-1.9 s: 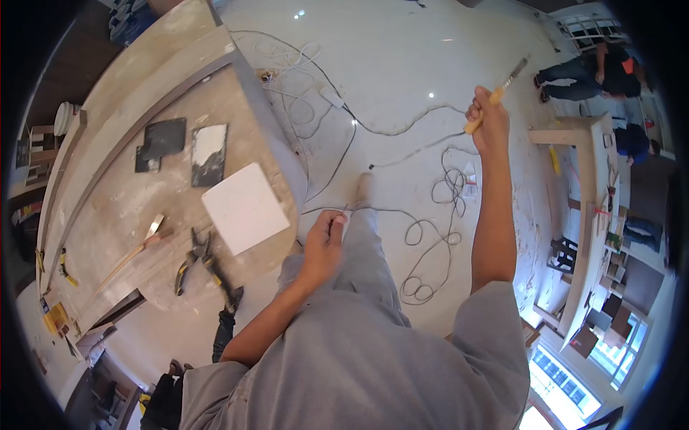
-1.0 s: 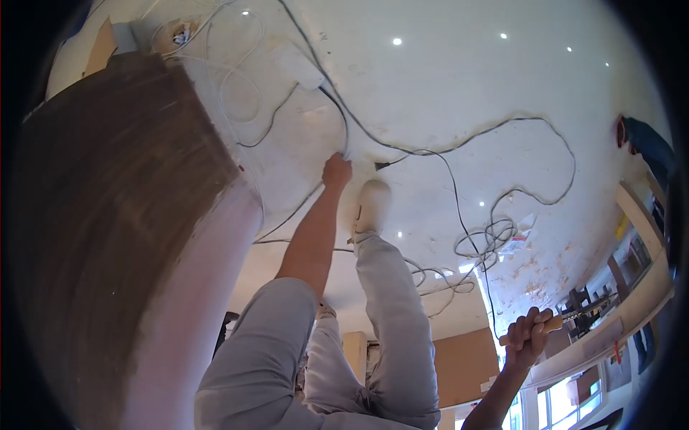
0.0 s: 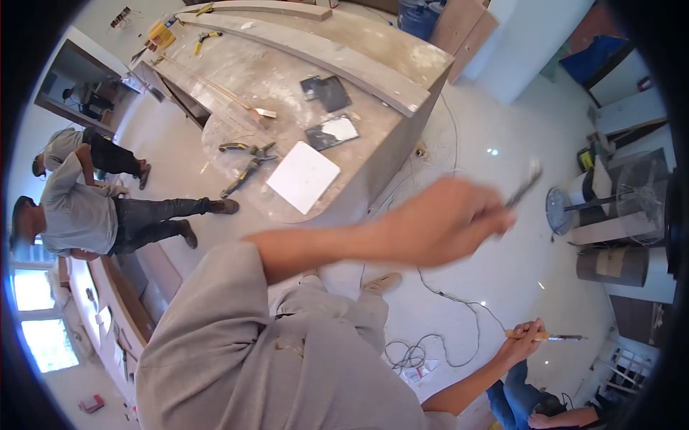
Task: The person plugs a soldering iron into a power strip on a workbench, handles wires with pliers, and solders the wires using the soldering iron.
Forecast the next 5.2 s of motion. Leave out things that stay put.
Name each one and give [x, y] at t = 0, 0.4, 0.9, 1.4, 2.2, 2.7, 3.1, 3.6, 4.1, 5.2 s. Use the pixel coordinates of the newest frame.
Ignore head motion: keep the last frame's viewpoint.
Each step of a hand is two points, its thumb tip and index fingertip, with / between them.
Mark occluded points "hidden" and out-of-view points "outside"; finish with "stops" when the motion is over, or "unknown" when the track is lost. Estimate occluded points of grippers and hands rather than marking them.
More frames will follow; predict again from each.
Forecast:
soldering iron with wooden handle: [545, 336] [517, 365] [501, 332] [584, 206] hidden hidden hidden [544, 59] [424, 195] [285, 174]
white power strip: [429, 140] [442, 49] [319, 46] [347, 100] stops
short thin wire: hidden hidden hidden [396, 206] [337, 59] hidden hidden hidden hidden [243, 156]
left hand: [509, 224]/[487, 231] outside [327, 24]/[343, 38] [404, 205]/[408, 219] [329, 77]/[356, 40] unknown
right hand: [538, 322]/[538, 320] [508, 343]/[509, 341] [489, 314]/[490, 312] [560, 195]/[554, 186] unknown

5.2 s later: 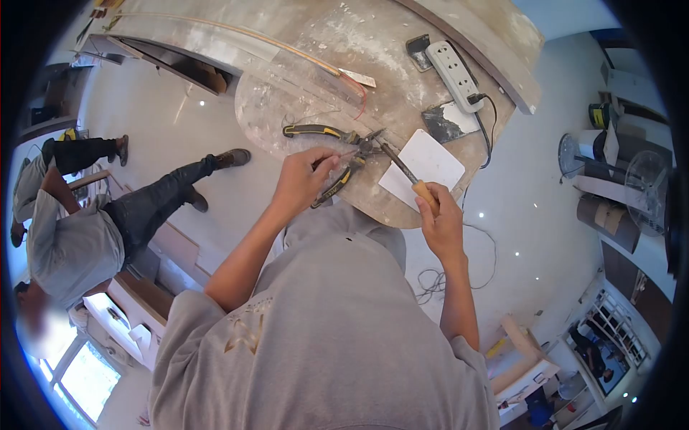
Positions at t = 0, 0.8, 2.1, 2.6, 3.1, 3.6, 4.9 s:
soldering iron with wooden handle: [417, 185] [405, 184] [400, 183] [401, 183] [416, 181] [416, 189] [410, 194]
left hand: [335, 160]/[335, 159] [347, 150]/[344, 147] [340, 149]/[339, 144] [342, 149]/[341, 147] [336, 144]/[332, 125] stops
right hand: [420, 199]/[426, 187] [408, 196]/[415, 187] [403, 195]/[411, 187] [404, 196]/[412, 187] [417, 197]/[425, 183] [429, 211]/[426, 189] [425, 221]/[413, 191]

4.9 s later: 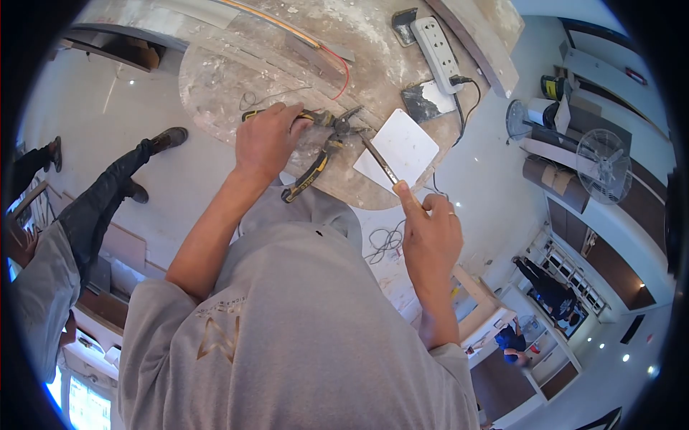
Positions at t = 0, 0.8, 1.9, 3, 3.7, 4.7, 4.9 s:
soldering iron with wooden handle: [398, 186] [392, 184] [394, 188] [414, 180] [400, 184] [404, 183] [398, 180]
left hand: [308, 123]/[299, 108] [307, 123]/[300, 108] [329, 168]/[315, 154] [330, 163]/[308, 163] [331, 163]/[309, 163] [318, 145]/[311, 137] [316, 139]/[313, 137]
right hand: [414, 212]/[403, 184] [401, 210]/[407, 186] [403, 202]/[406, 197] [426, 204]/[422, 193] [411, 208]/[415, 191] [418, 203]/[414, 192] [410, 205]/[410, 192]

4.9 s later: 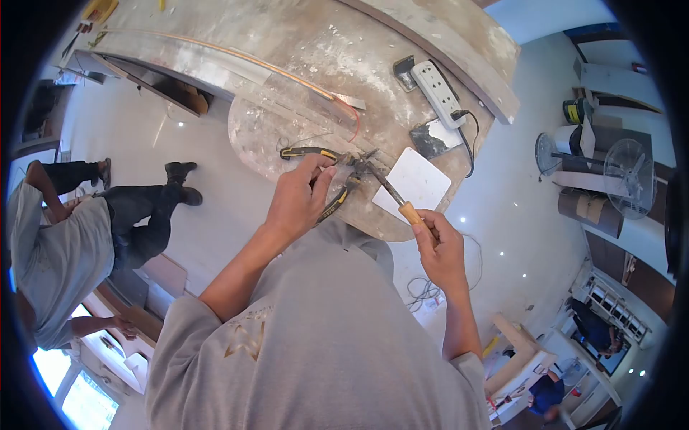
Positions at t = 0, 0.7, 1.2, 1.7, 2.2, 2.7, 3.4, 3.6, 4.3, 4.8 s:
short thin wire: [335, 163] [351, 159] [355, 158] stops
left hand: [331, 170]/[329, 170] [346, 165]/[340, 167] [350, 166]/[343, 167] [349, 168]/[345, 168] [350, 168]/[344, 169] [352, 169]/[346, 169] [351, 170]/[345, 170] [350, 170]/[344, 171] [351, 171]/[345, 169] [349, 164]/[349, 164]

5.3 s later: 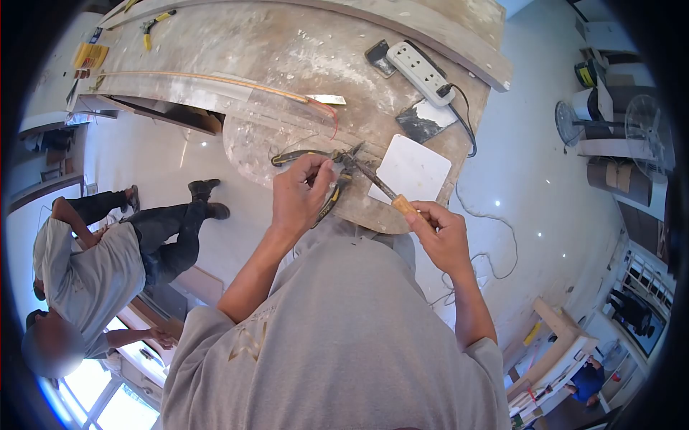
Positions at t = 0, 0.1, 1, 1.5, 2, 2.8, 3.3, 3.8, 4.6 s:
left hand: [329, 162]/[328, 164] [329, 163]/[328, 165] [333, 166]/[333, 172] [334, 167]/[335, 177] [336, 167]/[336, 174] [338, 169]/[334, 167] [335, 168]/[330, 171] stops

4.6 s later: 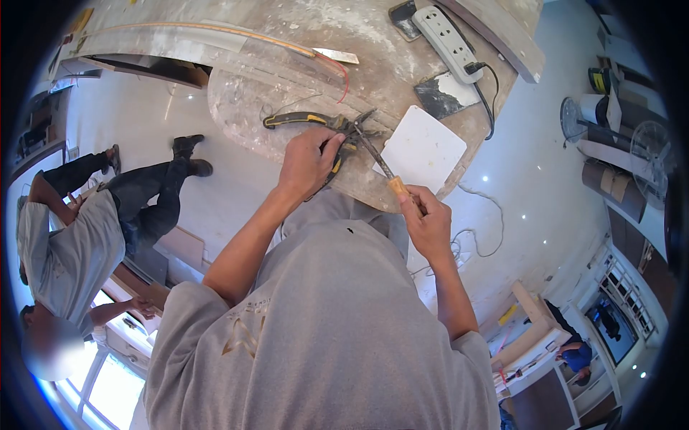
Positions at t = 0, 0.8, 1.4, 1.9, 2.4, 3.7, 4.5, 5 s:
right hand: [403, 196]/[406, 189] [397, 207]/[400, 200] [394, 204]/[395, 202] stops

